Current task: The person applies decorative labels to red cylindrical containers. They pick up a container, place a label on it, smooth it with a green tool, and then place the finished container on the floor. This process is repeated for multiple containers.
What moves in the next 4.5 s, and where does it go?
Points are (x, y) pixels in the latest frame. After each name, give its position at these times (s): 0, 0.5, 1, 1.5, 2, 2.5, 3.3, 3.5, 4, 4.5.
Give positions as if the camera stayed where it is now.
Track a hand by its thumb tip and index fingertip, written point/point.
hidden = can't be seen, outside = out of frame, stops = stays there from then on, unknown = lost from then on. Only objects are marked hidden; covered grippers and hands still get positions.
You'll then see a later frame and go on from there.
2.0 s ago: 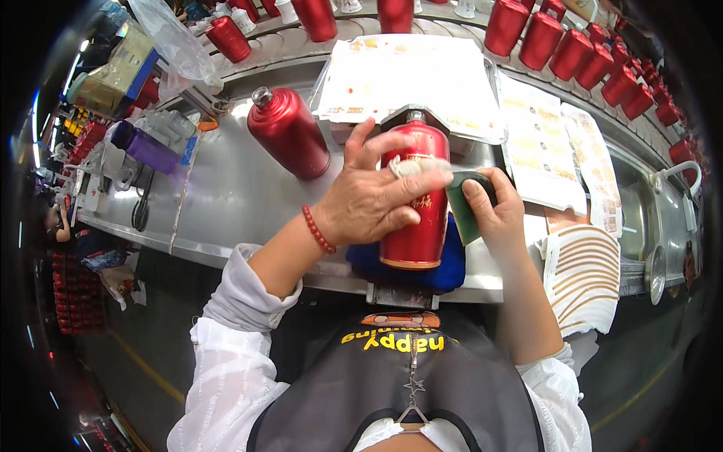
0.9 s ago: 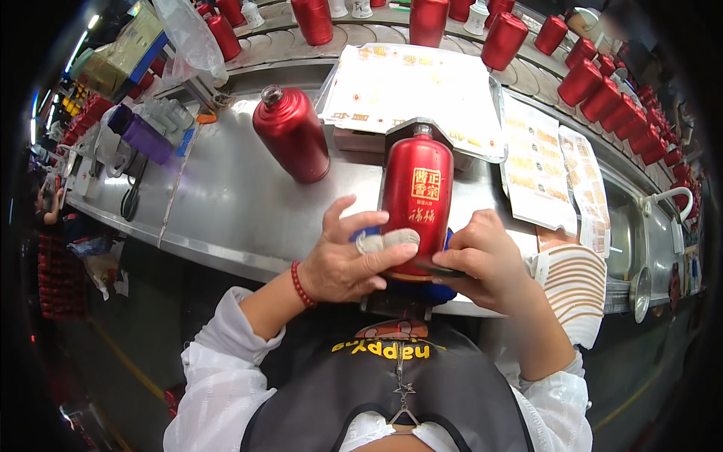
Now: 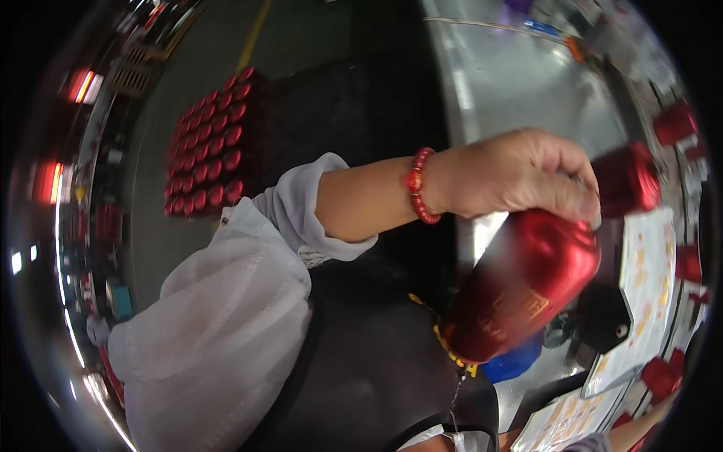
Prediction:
red bottle with square gold emblem: (522, 288) (281, 124) (282, 75) (286, 70) hidden hidden hidden hidden hidden hidden
red embossed bottle: hidden hidden hidden hidden outside (555, 318) (578, 326) stops
label with large gold characters: hidden hidden hidden hidden hidden hidden hidden hidden (632, 378) (582, 331)
left hand: (590, 204)/(591, 212) (267, 102)/(263, 102) (274, 62)/(268, 68) (281, 61)/(269, 66) (528, 185)/(567, 168) (612, 311)/(600, 311) (614, 324)/(607, 309) (614, 320)/(609, 307) (495, 342)/(588, 286) (579, 330)/(609, 282)
right hand: (649, 341)/(646, 338) (576, 300)/(580, 301) (595, 388)/(596, 388) (603, 438)/(605, 435) unknown

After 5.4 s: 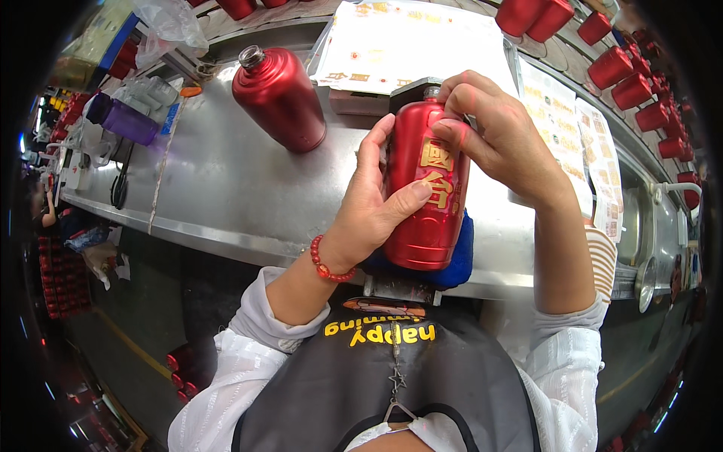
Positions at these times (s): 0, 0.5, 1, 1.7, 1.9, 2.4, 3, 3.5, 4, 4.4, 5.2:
green scraper with black grip: hidden hidden hidden hidden hidden (486, 130) (481, 132) (484, 135) (478, 132) (481, 130) (476, 193)
left hand: (428, 182)/(396, 121) (428, 184)/(393, 122) (426, 187)/(395, 123) (430, 187)/(395, 127) (431, 187)/(394, 128) (421, 115)/(416, 106) (432, 119)/(415, 111) (415, 119)/(408, 91) (425, 123)/(416, 100) (417, 114)/(417, 99) (424, 186)/(394, 115)
right hand: (440, 125)/(461, 118) (435, 130)/(460, 120) (431, 131)/(455, 123) (433, 127)/(460, 121) (435, 121)/(457, 117) (459, 119)/(464, 109) (456, 120)/(456, 120) (456, 120)/(457, 120) (446, 128)/(457, 118) (452, 118)/(455, 112) (445, 197)/(472, 130)

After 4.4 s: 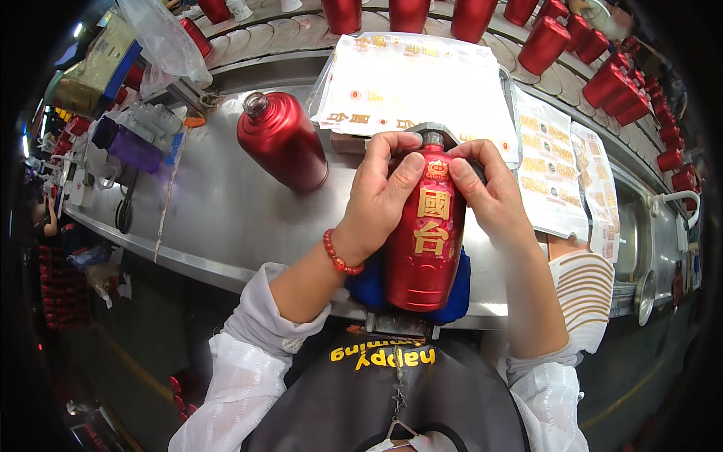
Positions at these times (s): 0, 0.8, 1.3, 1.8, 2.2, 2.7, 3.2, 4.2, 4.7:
green scraper with black grip: (477, 173) (472, 235) (470, 236) (488, 210) (503, 186) (432, 285) (465, 235) (440, 314) (450, 289)
left hand: (416, 161)/(415, 143) (422, 234)/(394, 160) (430, 267)/(453, 226) (430, 168)/(434, 133) (423, 256)/(440, 219) (382, 248)/(390, 191) (416, 299)/(439, 237) (419, 300)/(380, 216) (417, 298)/(384, 216)
right hand: (449, 164)/(452, 154) (442, 242)/(469, 172) (438, 245)/(468, 173) unknown

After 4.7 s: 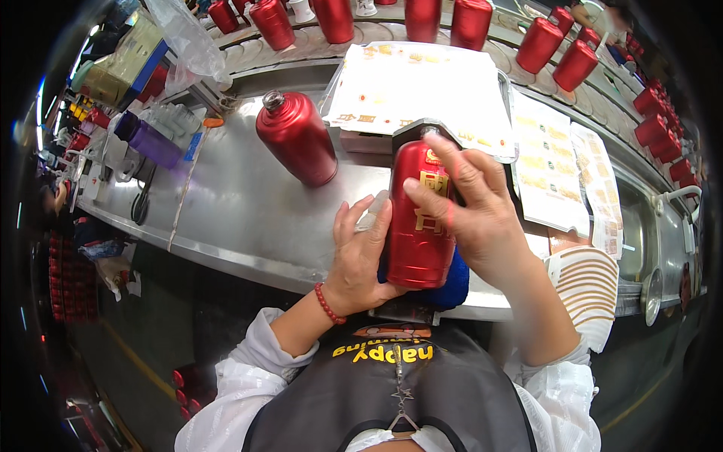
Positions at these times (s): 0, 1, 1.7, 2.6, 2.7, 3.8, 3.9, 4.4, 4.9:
green scraper with black grip: (448, 270) (464, 225) hidden hidden hidden hidden hidden hidden hidden
gold band label with green seal: hidden hidden hidden (519, 96) (518, 102) (427, 246) stops
left hand: (418, 283)/(386, 201) (406, 286)/(420, 197) (420, 310)/(434, 237) (431, 161)/(427, 99) (450, 151)/(448, 83) (401, 234)/(389, 238) (400, 233)/(389, 236) (400, 232)/(385, 235) (405, 284)/(386, 196)
right hand: (437, 214)/(416, 188) (468, 206)/(466, 188) (561, 142)/(569, 137) (541, 97)/(554, 96) (538, 101)/(552, 98) (473, 242)/(487, 249) (471, 241)/(485, 248) (468, 238)/(484, 248) (436, 283)/(445, 245)

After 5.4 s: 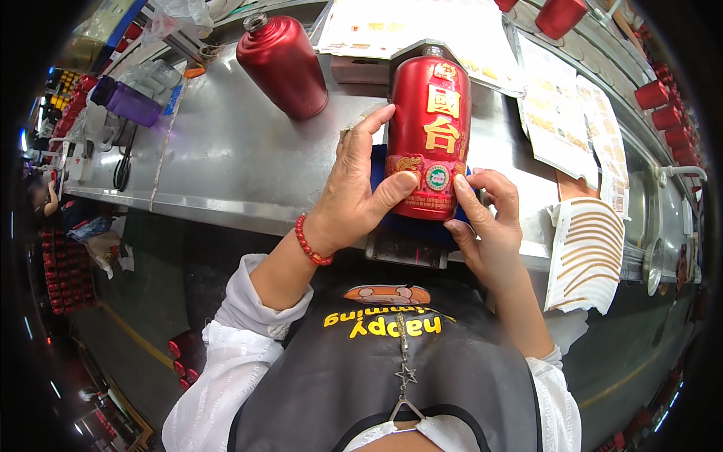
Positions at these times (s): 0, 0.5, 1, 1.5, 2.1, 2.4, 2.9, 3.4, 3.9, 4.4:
green scraper with black grip: (482, 198) (483, 198) (482, 198) (482, 199) (481, 199) hidden hidden hidden hidden (503, 159)
label with large gold characters: (443, 114) (441, 113) (444, 113) (441, 113) (444, 112) (462, 115) (462, 113) (411, 110) (410, 106) (402, 108)
gold band label with green seal: (437, 177) (437, 176) (445, 177) (446, 176) (436, 174) (447, 173) (447, 171) (399, 170) stops
left hand: (420, 186)/(387, 110) (420, 194)/(387, 108) (420, 210)/(398, 107) (420, 206)/(393, 115) (419, 212)/(393, 121) (423, 206)/(424, 138) (430, 207)/(424, 132) (417, 213)/(382, 132) (422, 216)/(382, 128) (417, 216)/(375, 131)
right hand: (447, 223)/(451, 181) (445, 219)/(451, 180) (458, 217)/(452, 182) (456, 218)/(447, 182) (446, 222)/(450, 181) (449, 214)/(453, 171) (449, 213)/(456, 171) (442, 220)/(452, 177) (459, 177)/(462, 157) (487, 138)/(490, 119)

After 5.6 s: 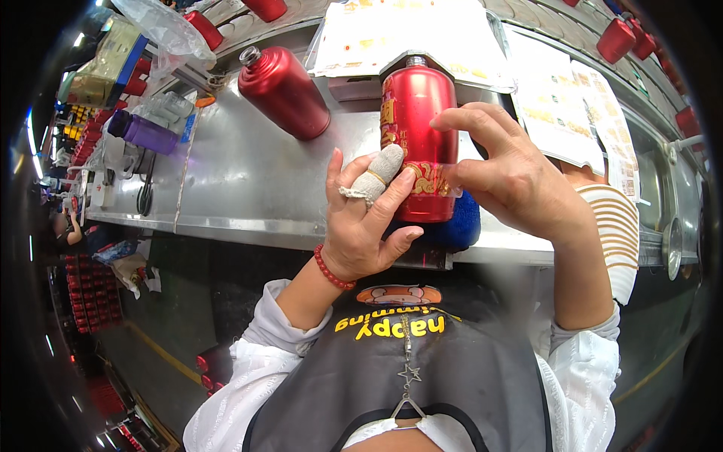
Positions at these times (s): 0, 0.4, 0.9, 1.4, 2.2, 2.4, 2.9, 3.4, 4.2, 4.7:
green scraper with black grip: (480, 147) hidden hidden hidden (489, 178) (453, 221) (478, 199) (480, 198) (453, 226) (471, 204)
label with large gold characters: (389, 122) (389, 120) (388, 120) (388, 121) (394, 124) (419, 121) (421, 120) stops
gold band label with green seal: (421, 179) (428, 180) (429, 181) (422, 181) (402, 181) (421, 182) stops
left hand: (423, 228)/(410, 173) (424, 225)/(417, 174) (423, 227)/(413, 167) (421, 225)/(401, 161) (421, 222)/(380, 139) (428, 222)/(398, 146) (422, 176)/(391, 119) (424, 176)/(392, 115) (416, 224)/(376, 136) (419, 224)/(448, 211)
right hand: (468, 179)/(456, 175) (476, 181)/(462, 176) (484, 195)/(460, 160) (476, 207)/(453, 167) (484, 172)/(493, 156) (451, 218)/(456, 197) (481, 179)/(479, 173) (480, 178)/(481, 171) (446, 232)/(450, 212) (472, 187)/(476, 184)

